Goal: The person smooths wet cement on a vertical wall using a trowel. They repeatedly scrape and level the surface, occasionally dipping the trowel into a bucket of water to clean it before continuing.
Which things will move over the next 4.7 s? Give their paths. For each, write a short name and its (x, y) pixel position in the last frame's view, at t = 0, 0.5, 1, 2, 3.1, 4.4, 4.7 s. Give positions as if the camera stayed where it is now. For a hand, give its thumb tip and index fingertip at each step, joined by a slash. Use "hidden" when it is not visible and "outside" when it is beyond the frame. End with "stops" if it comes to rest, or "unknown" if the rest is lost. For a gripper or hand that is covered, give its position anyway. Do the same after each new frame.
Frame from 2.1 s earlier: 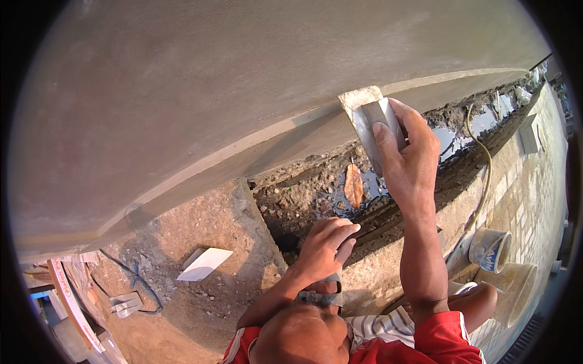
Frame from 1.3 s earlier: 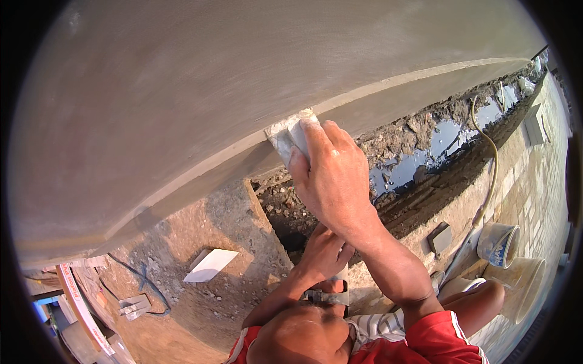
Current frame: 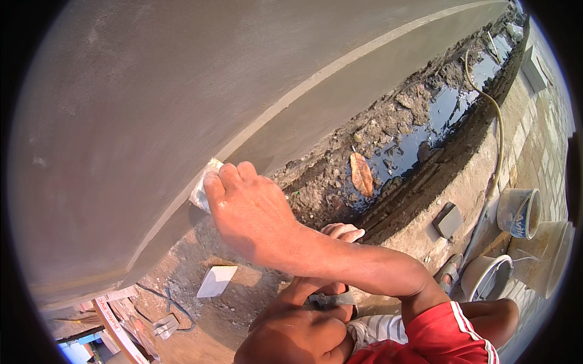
small rectangular trowel with block handle: (209, 185) (340, 81) (313, 100) (390, 74) (297, 128) (261, 177) (241, 176)
left hand: (359, 257)/(360, 231) (354, 249)/(360, 235) (354, 248)/(358, 232) (346, 252)/(352, 237) (338, 254)/(341, 239) (319, 259)/(321, 253) (318, 262)/(319, 256)
right hand: (237, 194)/(236, 175) (356, 85)/(359, 76) (332, 110)/(335, 94) (391, 78)/(401, 68) (301, 143)/(310, 120) (260, 189)/(264, 166) (244, 193)/(245, 169)

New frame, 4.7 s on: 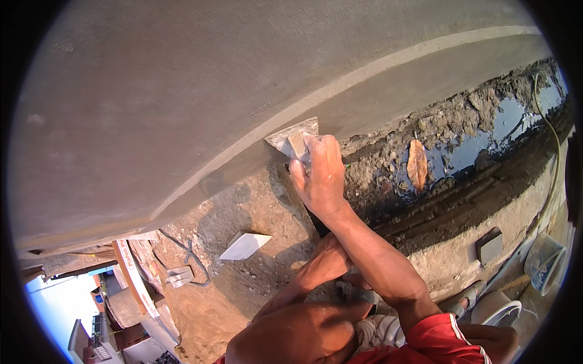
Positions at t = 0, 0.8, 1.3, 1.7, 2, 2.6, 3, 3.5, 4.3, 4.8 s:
small rectangular trowel with block handle: (296, 144) (312, 130) (332, 142) (336, 141) (327, 114) (335, 140) (353, 133) (408, 146) (511, 331) hidden
left hand: (356, 252)/(358, 245) (355, 249)/(359, 239) (358, 247)/(358, 239) (358, 248)/(364, 234) (360, 251)/(363, 240) (354, 246)/(357, 236) (359, 248)/(363, 232) (362, 246)/(368, 232) (393, 243)/(404, 231) (397, 249)/(405, 236)
right hand: (295, 164)/(302, 137) (312, 152)/(325, 126) (333, 159)/(345, 134) (341, 153)/(352, 133) (326, 135)/(338, 112) (333, 160)/(345, 136) (358, 142)/(370, 123) (410, 156)/(420, 138) (514, 331)/(515, 326) unknown

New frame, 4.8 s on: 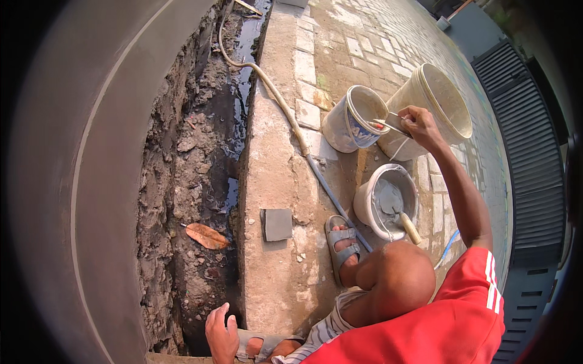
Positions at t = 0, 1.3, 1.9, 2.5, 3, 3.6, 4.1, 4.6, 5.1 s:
small rectangular trowel with block handle: (394, 124) (308, 144) (116, 181) (95, 176) (93, 267) (103, 338) (93, 271) (105, 321) (98, 258)
left hand: (231, 319)/(227, 306) (254, 315)/(249, 309) (239, 329)/(229, 319) (229, 333)/(219, 324) (230, 333)/(221, 324) (231, 335)/(221, 325) (235, 333)/(224, 321) (234, 339)/(226, 326) (234, 342)/(225, 331)
right hand: (407, 125)/(402, 121) (318, 141)/(305, 138) (122, 182)/(118, 164) (94, 173)/(93, 155) (91, 265)/(88, 250) (113, 336)/(96, 326) (95, 273)/(89, 258) (121, 325)/(111, 312) (114, 269)/(100, 250)

